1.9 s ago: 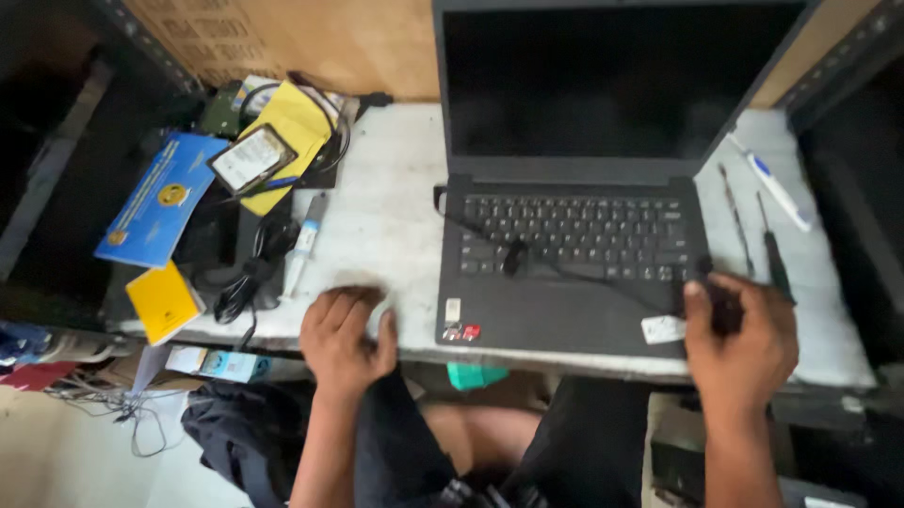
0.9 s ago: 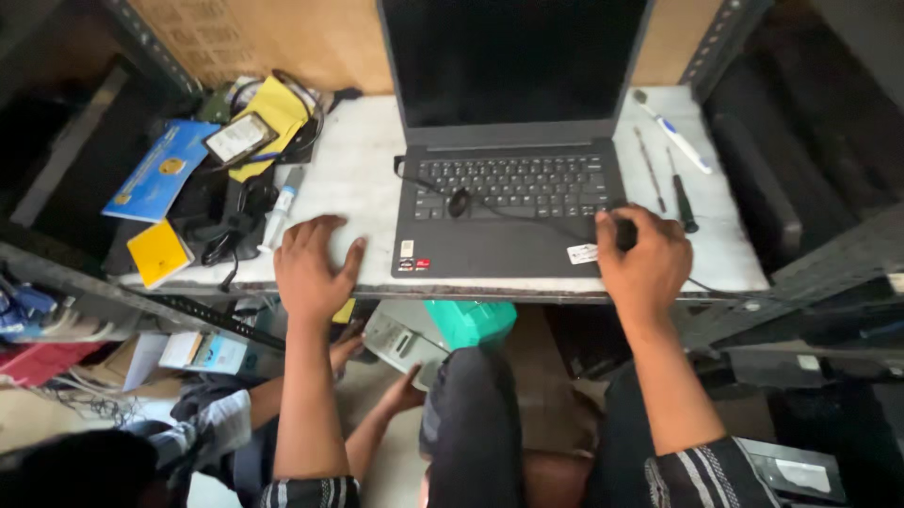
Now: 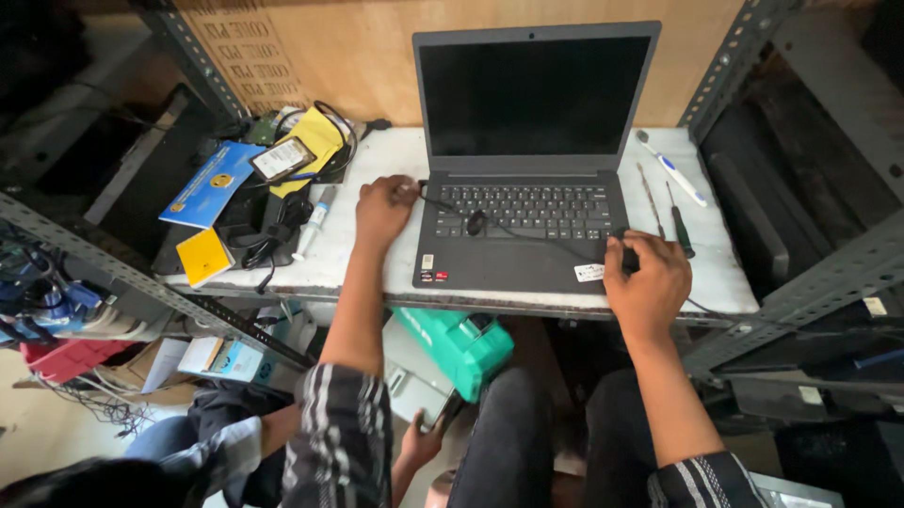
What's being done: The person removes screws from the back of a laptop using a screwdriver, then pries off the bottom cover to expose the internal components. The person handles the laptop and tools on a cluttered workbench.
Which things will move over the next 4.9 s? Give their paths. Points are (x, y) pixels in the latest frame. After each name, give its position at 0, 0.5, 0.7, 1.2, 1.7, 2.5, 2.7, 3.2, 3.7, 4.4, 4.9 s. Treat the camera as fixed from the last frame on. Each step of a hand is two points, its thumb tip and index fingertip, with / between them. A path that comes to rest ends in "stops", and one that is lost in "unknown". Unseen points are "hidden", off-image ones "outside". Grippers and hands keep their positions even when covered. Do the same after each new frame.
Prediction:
black charger cable with strap: (517, 234) (521, 232) (521, 233) (579, 273) hidden hidden hidden hidden hidden hidden hidden
left hand: (414, 187)/(408, 181) (424, 185)/(422, 175) (415, 173)/(410, 167) (563, 269)/(559, 242) (433, 203)/(424, 193) (446, 226)/(427, 199) (441, 227)/(427, 201) (457, 236)/(435, 202) (457, 233)/(435, 199) (454, 246)/(437, 214) (430, 229)/(428, 210)
right hand: (613, 241)/(624, 245) (614, 242)/(626, 245) (613, 240)/(627, 243) (604, 290)/(590, 268) (730, 445)/(717, 405) (609, 232)/(623, 202) (601, 236)/(615, 206) (607, 241)/(617, 212) (606, 239)/(617, 213) (617, 251)/(625, 228) (643, 243)/(646, 229)

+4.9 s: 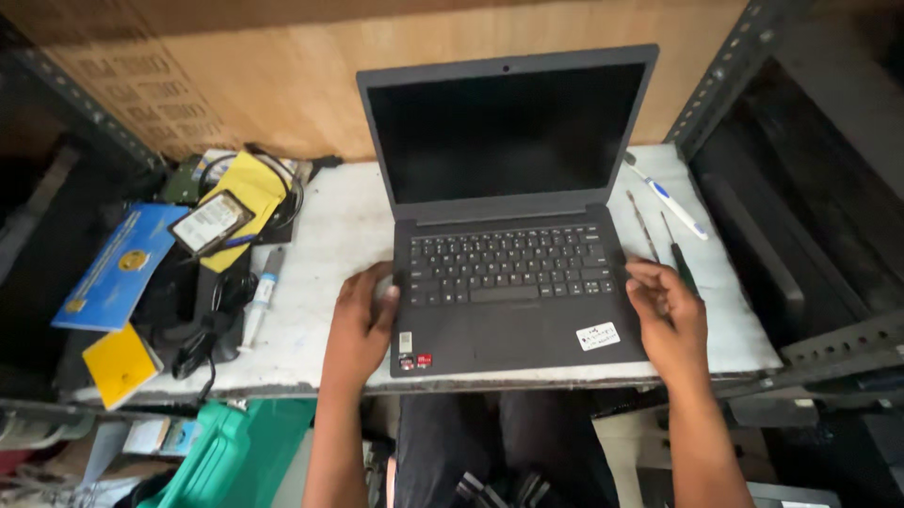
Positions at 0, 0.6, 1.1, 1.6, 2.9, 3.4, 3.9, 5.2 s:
dark gray laptop: (506, 223) (492, 231) (504, 284) (503, 287) (505, 164) (471, 235) (470, 254) (477, 246)
left hand: (395, 291)/(390, 266) (374, 296)/(382, 264) (346, 276)/(361, 256) (372, 310)/(389, 259) (377, 184)/(375, 172) (366, 199)/(343, 246) (370, 220)/(344, 266) (364, 164)/(357, 168)
right hand: (631, 284)/(632, 267) (518, 80)/(518, 52) (545, 346)/(537, 334) (579, 367)/(607, 307) (612, 171)/(614, 170) (570, 211)/(593, 243) (564, 224)/(596, 258) (576, 195)/(587, 220)

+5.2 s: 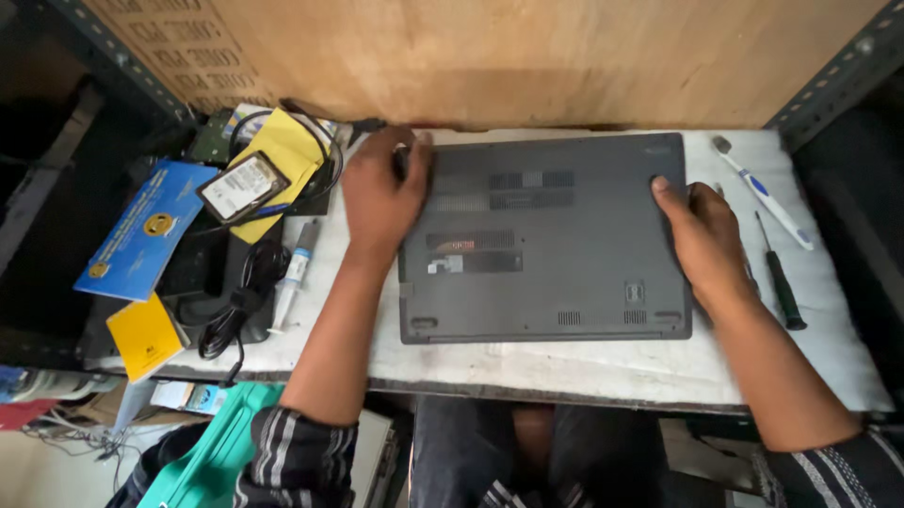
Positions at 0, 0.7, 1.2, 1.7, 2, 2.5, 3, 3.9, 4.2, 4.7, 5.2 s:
dark gray laptop: (545, 240) (556, 240) (567, 244) (554, 245) (547, 247) (542, 245) (544, 245) (548, 242) (539, 241) (534, 259) (534, 263)
left hand: (422, 134)/(412, 139) (297, 181)/(363, 131) (293, 198)/(354, 131) (301, 198)/(348, 133) (299, 196)/(344, 136) (301, 187)/(341, 144) (343, 149)/(374, 132) (359, 135)/(397, 125) (362, 133)/(397, 122) (412, 154)/(421, 167) (431, 173)/(415, 179)
right hand: (658, 185)/(664, 213) (822, 190)/(720, 191) (832, 203)/(734, 211) (827, 198)/(731, 187) (821, 185)/(705, 190) (814, 197)/(696, 176) (785, 181)/(668, 187) (756, 166)/(679, 189) (742, 165)/(672, 193) (674, 184)/(673, 202) (744, 296)/(781, 269)

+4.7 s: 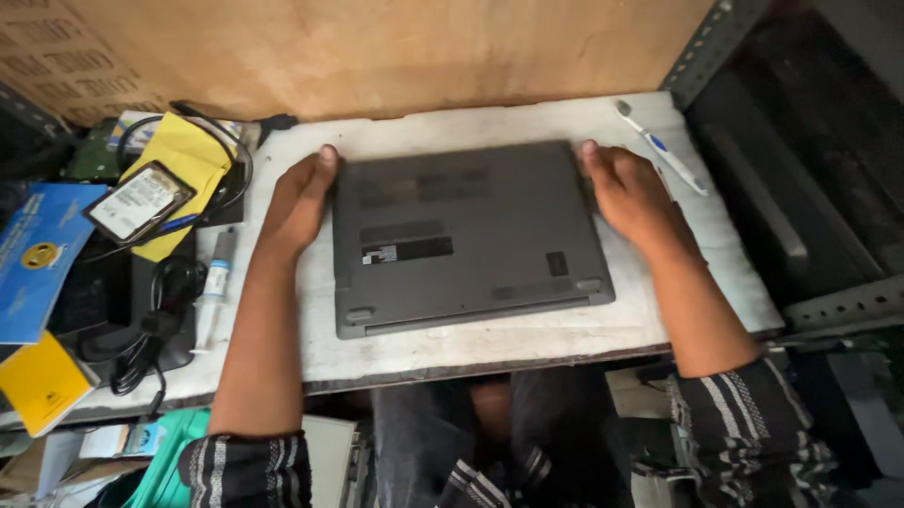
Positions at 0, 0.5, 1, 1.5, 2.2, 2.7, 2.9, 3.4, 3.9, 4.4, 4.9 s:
dark gray laptop: (468, 236) (468, 240) (468, 240) (468, 240) (468, 240) (470, 234) (469, 233) (466, 219) (459, 214) stops
black and green screwdriver: hidden (681, 221) (737, 229) (661, 248) (658, 243) (660, 255) (652, 262) (641, 258) (597, 202) (629, 208) (614, 212)
left hand: (329, 146)/(345, 160) (354, 165)/(340, 173) (346, 163)/(340, 166) (344, 163)/(337, 173) (355, 174)/(344, 163) (377, 188)/(338, 157) (383, 181)/(343, 178) (381, 174)/(344, 147) (358, 157)/(338, 142) (432, 146)/(424, 112) (590, 217)/(607, 207)
right hand: (589, 148)/(592, 165) (664, 243)/(692, 215) (724, 233)/(773, 201) (658, 245)/(674, 201) (613, 241)/(657, 183) (599, 294)/(697, 207) (594, 302)/(633, 242) (589, 288)/(631, 252) (580, 235)/(596, 165) (627, 190)/(636, 172) (622, 197)/(601, 176)

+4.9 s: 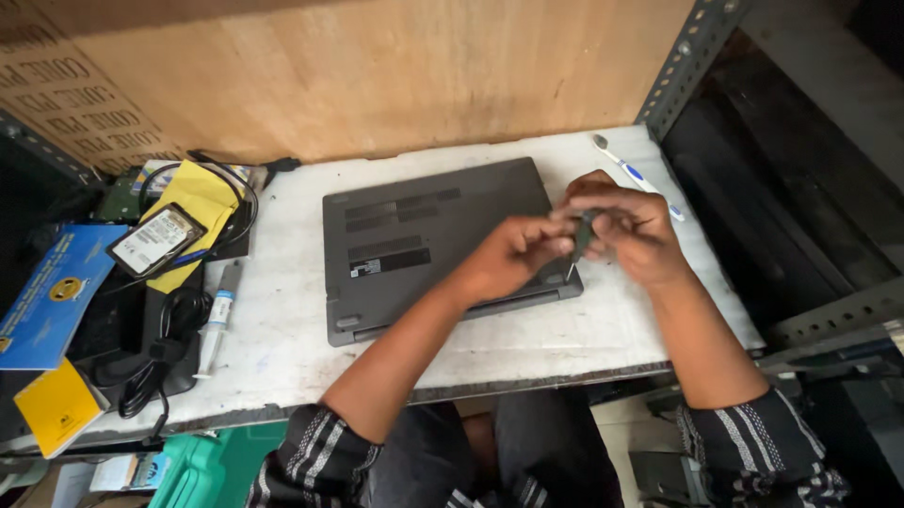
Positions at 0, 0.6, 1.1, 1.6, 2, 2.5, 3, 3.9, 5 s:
black and green screwdriver: (581, 240) (592, 232) (585, 234) (585, 226) (597, 222) (611, 205) (582, 209) (324, 273) (313, 289)
left hand: (572, 246)/(589, 236) (587, 263)/(587, 240) (582, 257)/(589, 238) (594, 269)/(583, 245) (549, 266)/(571, 246) (564, 280)/(570, 274) (312, 338)/(317, 320) (267, 354)/(265, 330) (297, 330)/(305, 308)
right hand: (598, 227)/(579, 208) (588, 238)/(582, 207) (593, 226)/(582, 200) (580, 237)/(575, 199) (608, 208)/(607, 167) (635, 199)/(643, 151) (574, 195)/(587, 163) (323, 259)/(305, 222) (310, 303)/(289, 269)

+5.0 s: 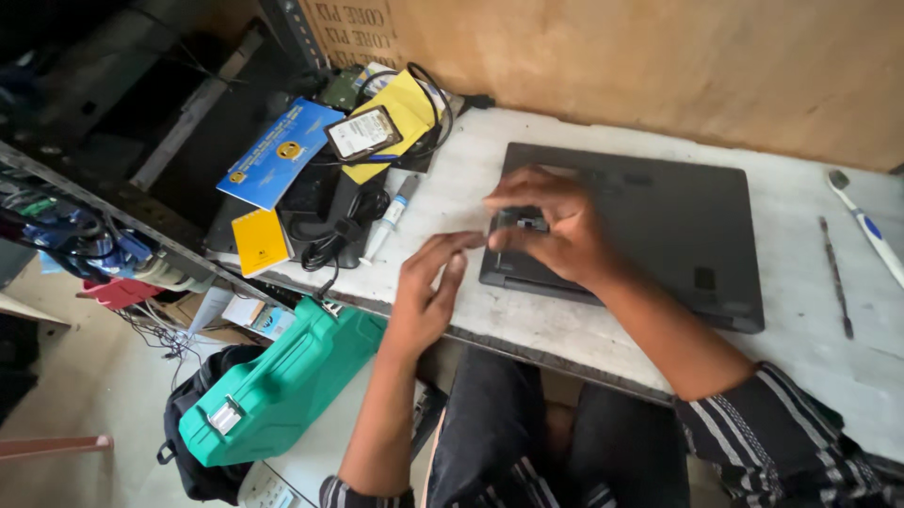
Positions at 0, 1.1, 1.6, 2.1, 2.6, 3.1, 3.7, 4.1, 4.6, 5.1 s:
black and green screwdriver: (501, 229) (498, 230) (493, 226) (490, 230) (491, 225) (490, 225) (520, 199) (536, 177) (606, 130) (841, 101)
left hand: (460, 260)/(474, 243) (497, 248)/(488, 234) (494, 250)/(488, 233) (487, 242)/(489, 219) (492, 247)/(486, 234) (488, 252)/(471, 236) (471, 257)/(477, 234) (494, 252)/(497, 247) (417, 252)/(419, 246) (420, 252)/(418, 251)
right hand: (493, 240)/(488, 202) (488, 246)/(480, 214) (490, 228)/(477, 203) (497, 225)/(474, 201) (484, 246)/(475, 205) (480, 247)/(471, 197) (510, 203)/(513, 144) (530, 177)/(542, 122) (609, 117)/(645, 66) (842, 104)/outside

